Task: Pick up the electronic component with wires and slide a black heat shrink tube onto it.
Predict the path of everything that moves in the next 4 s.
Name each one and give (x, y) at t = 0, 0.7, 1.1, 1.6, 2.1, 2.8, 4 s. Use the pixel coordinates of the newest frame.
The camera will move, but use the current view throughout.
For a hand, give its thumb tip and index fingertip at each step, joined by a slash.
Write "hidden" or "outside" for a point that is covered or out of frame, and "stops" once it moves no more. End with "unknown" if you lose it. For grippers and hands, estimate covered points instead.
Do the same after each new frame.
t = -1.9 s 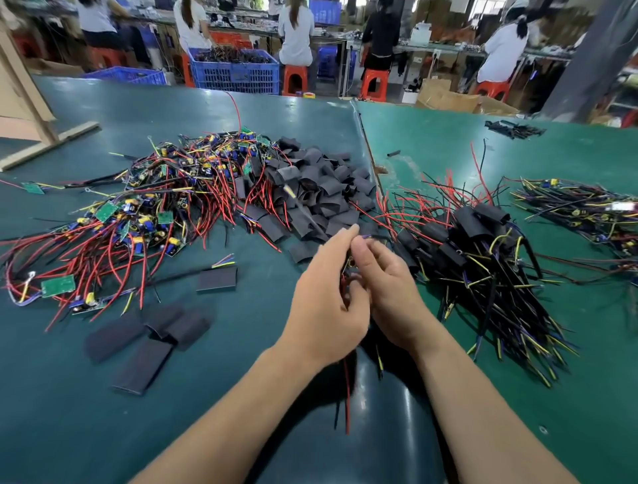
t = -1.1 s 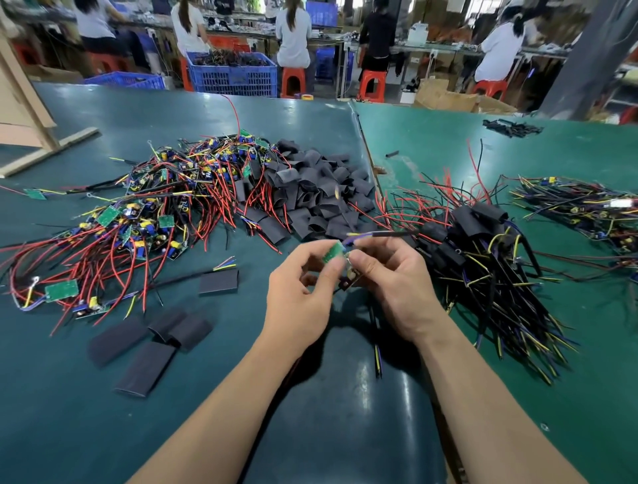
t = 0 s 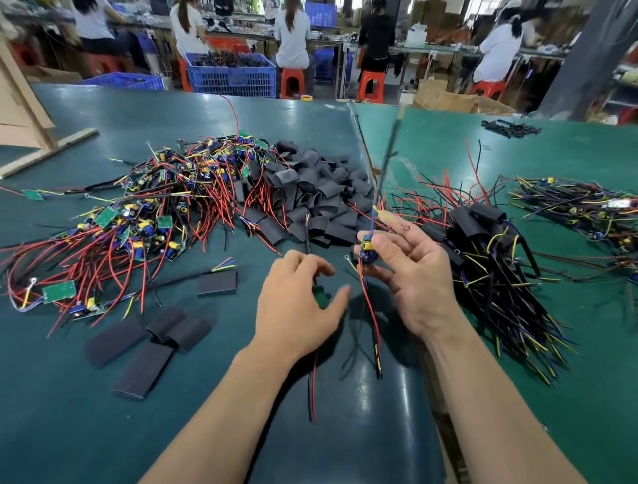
circuit board with wires: (368, 250) (359, 254) (397, 246) (403, 243) (430, 243) (437, 244) (370, 260)
circuit board with wires: (320, 296) (168, 223) (189, 256) stops
black heat shrink tube: (302, 255) (302, 255) (301, 266) (299, 281) (307, 268) (314, 267) (324, 271)
left hand: (349, 282)/(333, 275) (226, 241)/(219, 231) (310, 261)/(318, 242) (303, 283)/(313, 265) (309, 279)/(313, 249) (313, 283)/(318, 257) (326, 284)/(326, 250)
right hand: (374, 238)/(375, 216) (359, 252)/(364, 240) (393, 237)/(403, 223) (382, 242)/(393, 226) (399, 235)/(416, 221) (407, 230)/(424, 221) (368, 251)/(361, 238)

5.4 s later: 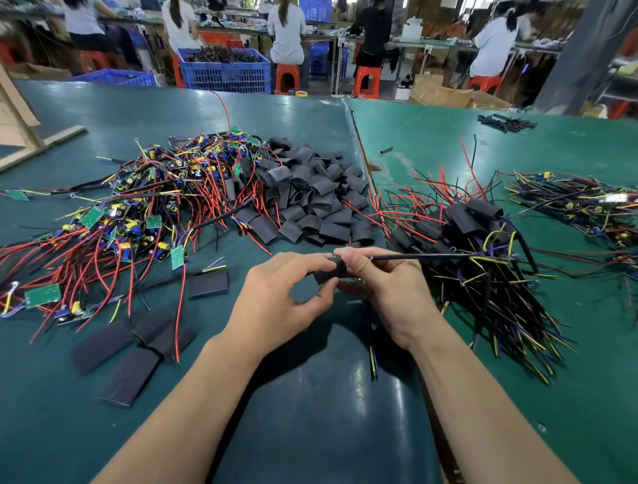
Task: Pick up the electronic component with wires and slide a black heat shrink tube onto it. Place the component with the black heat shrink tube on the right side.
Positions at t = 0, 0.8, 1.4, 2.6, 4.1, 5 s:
circuit board with wires: (344, 264) (342, 264) (419, 226) (430, 229) stops
circuit board with wires: (177, 257) (177, 257) (177, 257) (177, 257) (310, 251) (315, 259)
black heat shrink tube: (330, 269) (340, 264) (418, 225) (430, 229) stops
left hand: (331, 281)/(330, 265) (322, 270)/(322, 252) (290, 250)/(296, 232) (280, 248)/(286, 233) (305, 253)/(310, 223) (248, 223)/(234, 225)
right hand: (344, 254)/(338, 257) (351, 241)/(330, 256) (415, 226)/(418, 231) (408, 257)/(395, 259) (304, 241)/(293, 252) (323, 252)/(314, 243)

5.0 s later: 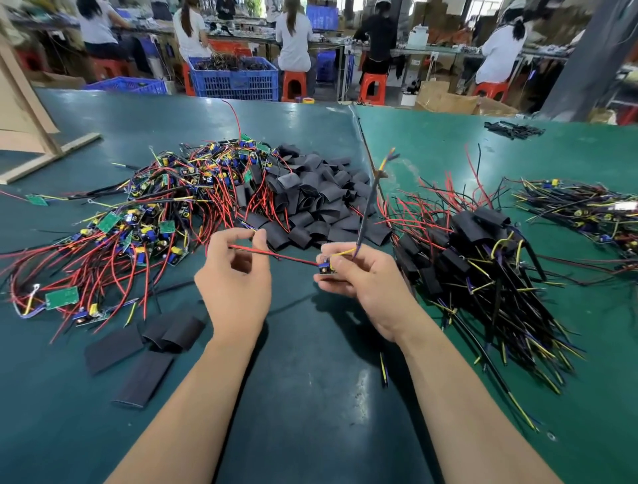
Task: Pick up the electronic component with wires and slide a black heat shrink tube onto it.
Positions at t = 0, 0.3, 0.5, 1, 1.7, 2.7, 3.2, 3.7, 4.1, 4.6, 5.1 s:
circuit board with wires: (325, 265) (371, 231) (397, 232) (408, 239) (387, 251) (393, 249) (356, 250) (329, 256) (323, 264) (323, 266) (327, 272)
black heat shrink tube: (300, 237) (300, 237) (304, 239) (289, 274) (286, 273) (282, 265) (301, 269) (308, 272) (304, 270) (305, 268) (310, 273)
left hand: (260, 229)/(247, 232) (280, 254)/(283, 248) (297, 263)/(303, 239) (275, 280)/(300, 261) (286, 283)/(289, 253) (283, 276)/(283, 248) (301, 284)/(306, 251) (309, 280)/(308, 266) (304, 280)/(305, 266) (303, 278)/(305, 269) (310, 285)/(312, 264)
right hand: (332, 259)/(324, 250) (373, 231)/(371, 223) (394, 234)/(394, 219) (385, 235)/(403, 218) (358, 247)/(367, 234) (366, 246)/(374, 234) (341, 253)/(355, 238) (334, 250)/(347, 243) (327, 263)/(335, 251) (327, 267)/(338, 261) (332, 272)/(337, 271)

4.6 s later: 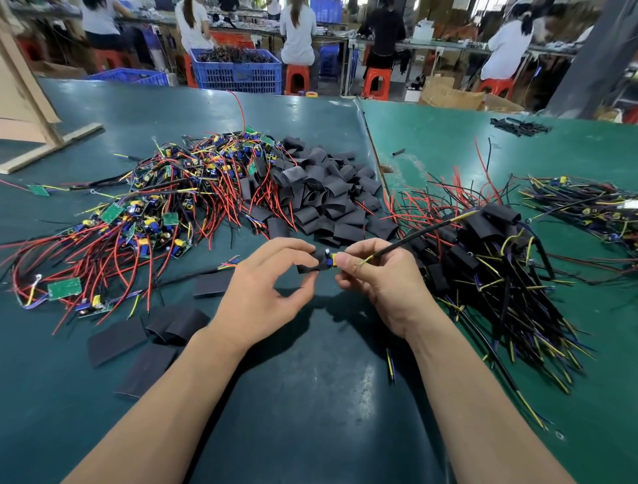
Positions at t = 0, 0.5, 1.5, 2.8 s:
circuit board with wires: (330, 259) (334, 266) (329, 276) (327, 268)
black heat shrink tube: (312, 261) (316, 267) (322, 278) (325, 268)
left hand: (309, 271)/(312, 262) (316, 279)/(318, 257) (325, 289)/(330, 256) (324, 277)/(316, 253)
right hand: (333, 261)/(345, 255) (338, 266)/(344, 265) (334, 268)/(340, 264) (330, 263)/(331, 264)

